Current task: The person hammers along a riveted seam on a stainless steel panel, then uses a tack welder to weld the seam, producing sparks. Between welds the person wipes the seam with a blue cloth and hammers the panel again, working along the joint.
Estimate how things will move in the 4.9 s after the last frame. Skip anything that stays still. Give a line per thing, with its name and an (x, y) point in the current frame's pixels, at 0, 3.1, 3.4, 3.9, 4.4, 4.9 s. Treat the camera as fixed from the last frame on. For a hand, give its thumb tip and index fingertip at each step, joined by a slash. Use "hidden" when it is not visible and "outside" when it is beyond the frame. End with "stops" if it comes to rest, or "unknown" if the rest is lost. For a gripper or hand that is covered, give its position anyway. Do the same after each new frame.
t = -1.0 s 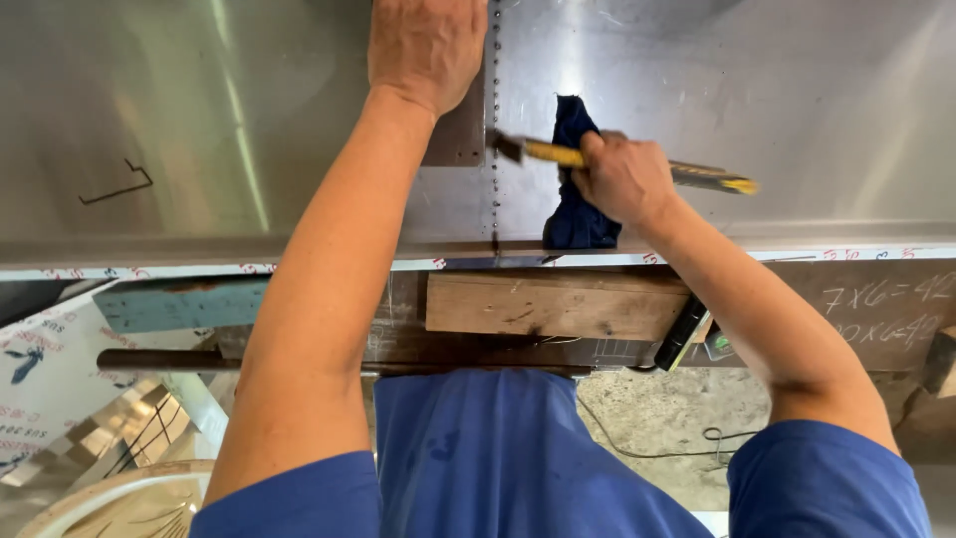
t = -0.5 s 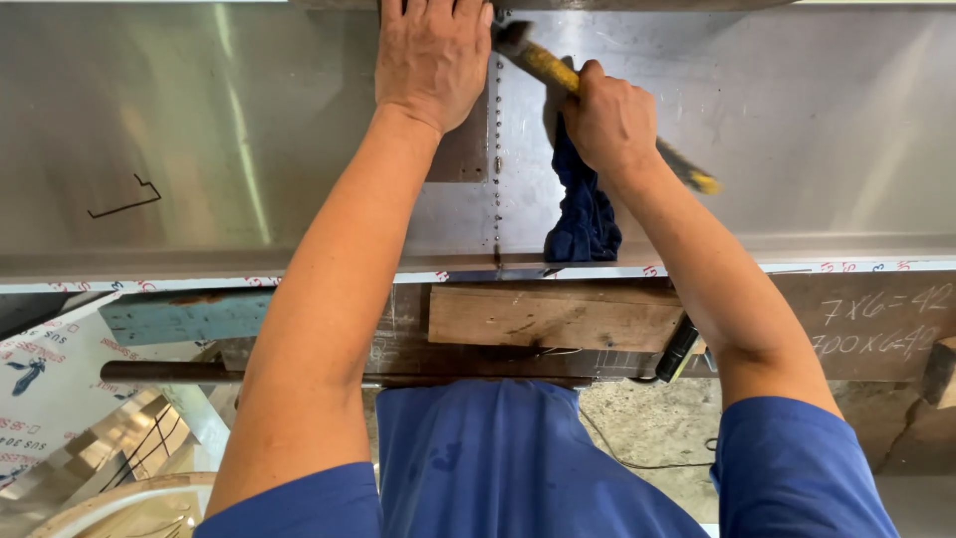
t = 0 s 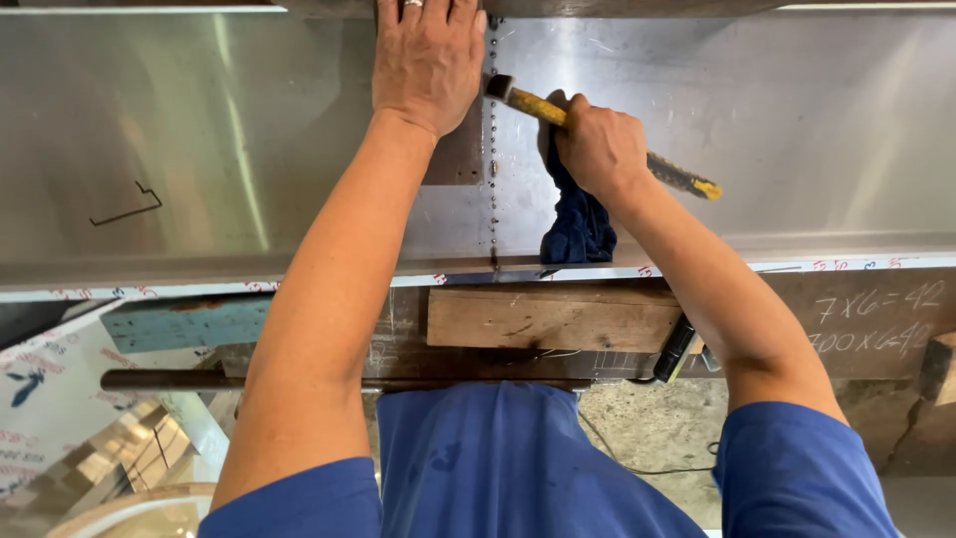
yellow-handled hammer: (562, 118) (690, 92) stops
dark blue cloth: (577, 209) (606, 205) (607, 203) (605, 198) (551, 176) (478, 115)
right hand: (559, 129)/(578, 122) (610, 209)/(620, 201) (609, 201)/(621, 193) (603, 202)/(617, 192) (540, 193)/(564, 136) (485, 163)/(478, 121)

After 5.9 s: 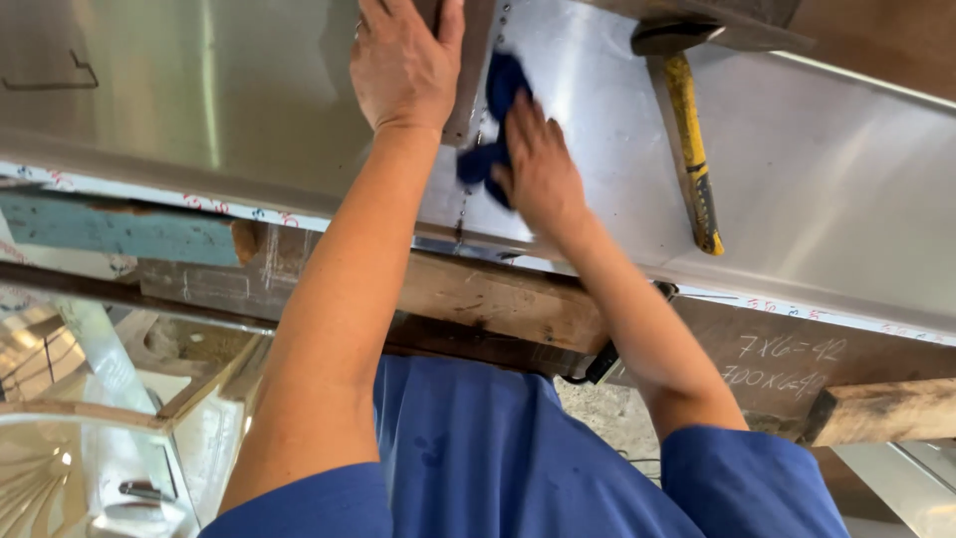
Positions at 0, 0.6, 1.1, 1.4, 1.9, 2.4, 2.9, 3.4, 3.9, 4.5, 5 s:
dark blue cloth: (496, 134) (520, 201) (537, 221) stops
black welding electrode holder: (603, 363) (603, 363) (644, 325) (650, 343) (626, 229) (565, 111) (552, 107) (543, 115) (546, 111) stops
right hand: (495, 170)/(514, 104) (522, 217)/(535, 196) (618, 339)/(646, 347) (631, 357)/(634, 349) (625, 267)/(638, 206) (564, 140)/(571, 121) (547, 128)/(562, 114) (539, 133)/(556, 124) stops

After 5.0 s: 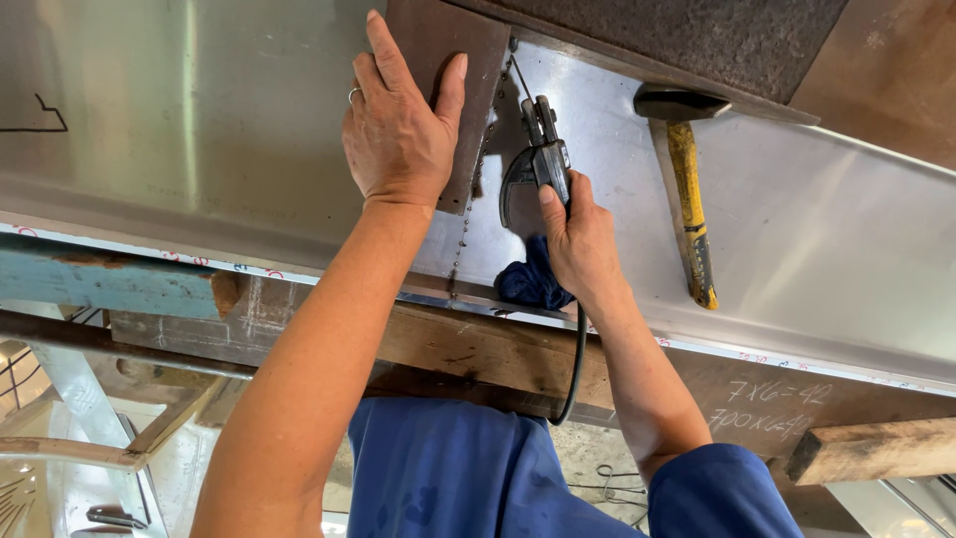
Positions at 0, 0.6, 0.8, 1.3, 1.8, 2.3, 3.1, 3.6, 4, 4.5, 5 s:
black welding electrode holder: (550, 166) (547, 161) (547, 163) (548, 165) (557, 175) (548, 168) (546, 179) (544, 177) (542, 171) (545, 174) (545, 187)
right hand: (545, 191)/(559, 176) (542, 187)/(554, 177) (544, 189)/(556, 178) (544, 189)/(556, 179) (551, 199)/(563, 186) (542, 192)/(553, 182) (542, 202)/(553, 189) (540, 200)/(552, 189) (540, 200)/(554, 186) (541, 201)/(553, 193) (542, 210)/(555, 196)

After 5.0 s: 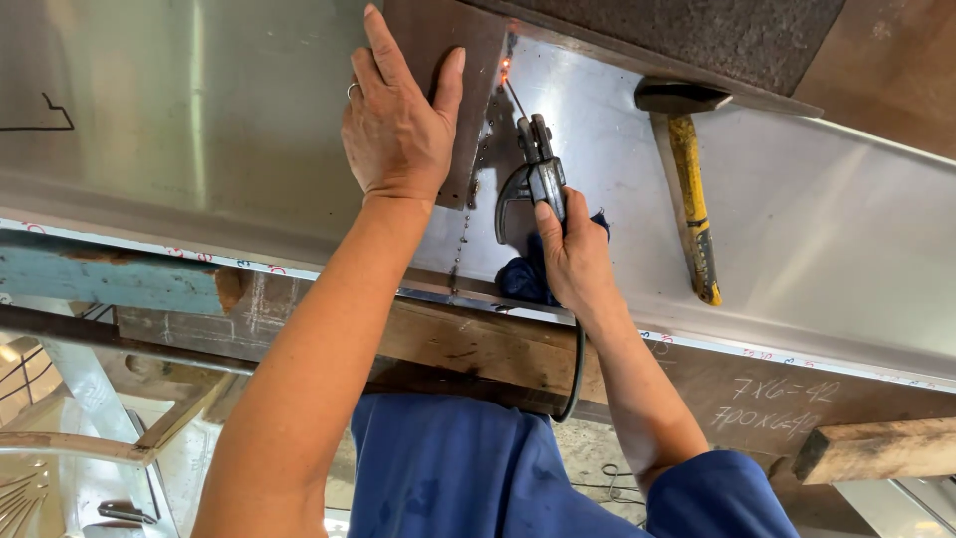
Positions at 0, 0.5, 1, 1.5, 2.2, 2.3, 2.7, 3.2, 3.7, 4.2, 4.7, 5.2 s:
black welding electrode holder: (545, 182) (544, 181) (544, 187) (542, 187) (539, 197) (540, 199) (543, 202) (535, 208) stops
right hand: (542, 206)/(556, 191) (538, 206)/(549, 193) (541, 212)/(554, 197) (536, 209)/(548, 198) (536, 220)/(549, 205) (535, 220)/(546, 206) (539, 225)/(550, 206) (532, 230)/(544, 213) stops

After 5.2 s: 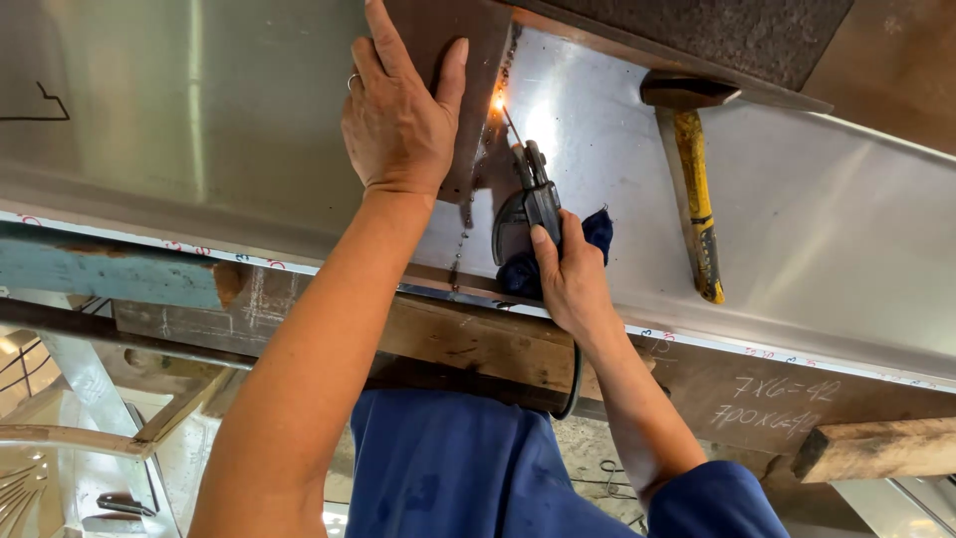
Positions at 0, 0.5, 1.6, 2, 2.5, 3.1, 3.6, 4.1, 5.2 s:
black welding electrode holder: (541, 206) (535, 217) (532, 228) (534, 230) (529, 236) (530, 243) (526, 245) (527, 253) (521, 263)
right hand: (537, 229)/(548, 216) (532, 239)/(544, 226) (530, 249)/(540, 235) (531, 250)/(542, 238) (528, 257)/(538, 242) (531, 266)/(543, 247) (527, 266)/(538, 251) (526, 273)/(536, 256) (521, 282)/(531, 266)

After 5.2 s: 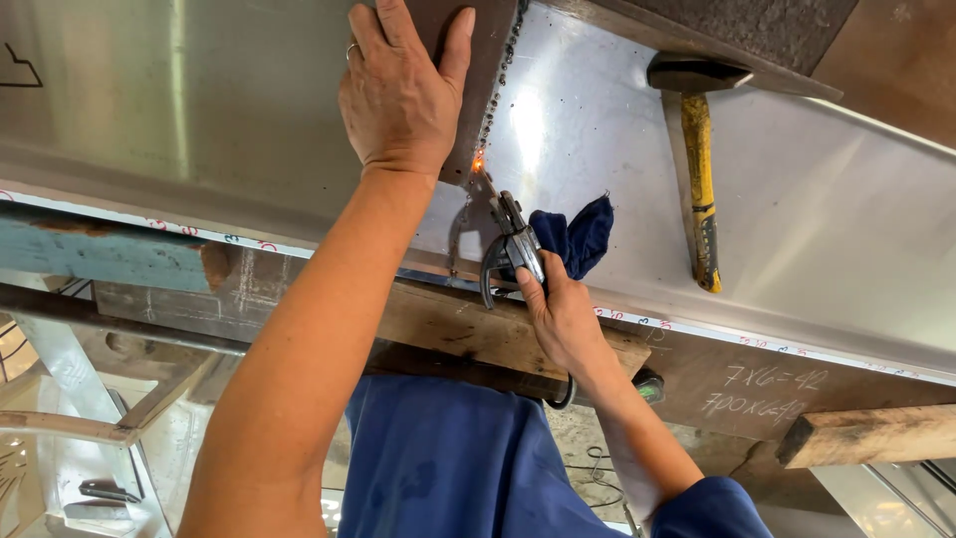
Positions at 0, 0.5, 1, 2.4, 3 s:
right hand: (521, 270)/(530, 254) (523, 274)/(532, 262) (519, 273)/(527, 258) (518, 288)/(526, 273) (514, 288)/(525, 272)

